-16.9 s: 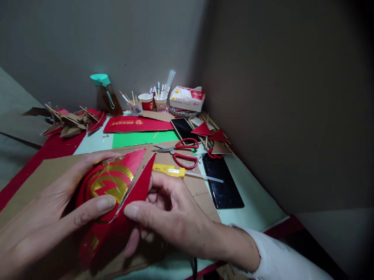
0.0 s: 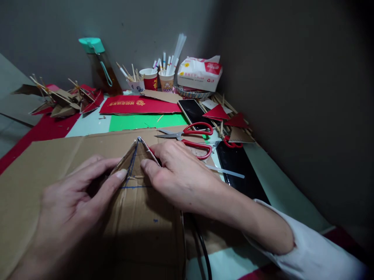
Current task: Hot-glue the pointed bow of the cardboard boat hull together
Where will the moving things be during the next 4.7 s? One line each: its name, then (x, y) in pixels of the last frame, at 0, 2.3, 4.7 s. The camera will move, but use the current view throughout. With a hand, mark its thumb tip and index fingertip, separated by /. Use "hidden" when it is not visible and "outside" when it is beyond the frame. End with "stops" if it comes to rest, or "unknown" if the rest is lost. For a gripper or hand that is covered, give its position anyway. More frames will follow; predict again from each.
red and brown cardboard boat hull: (143, 218) hidden (123, 224)
yellow hot glue gun: hidden (174, 166) (145, 182)
right hand: (144, 160)/(156, 175) (169, 191)/(182, 171) (152, 205)/(134, 186)

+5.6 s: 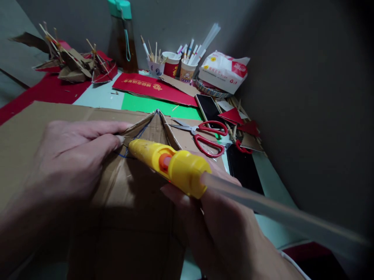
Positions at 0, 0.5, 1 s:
right hand: (170, 189)/(162, 177) (168, 189)/(171, 188) (171, 186)/(167, 188)

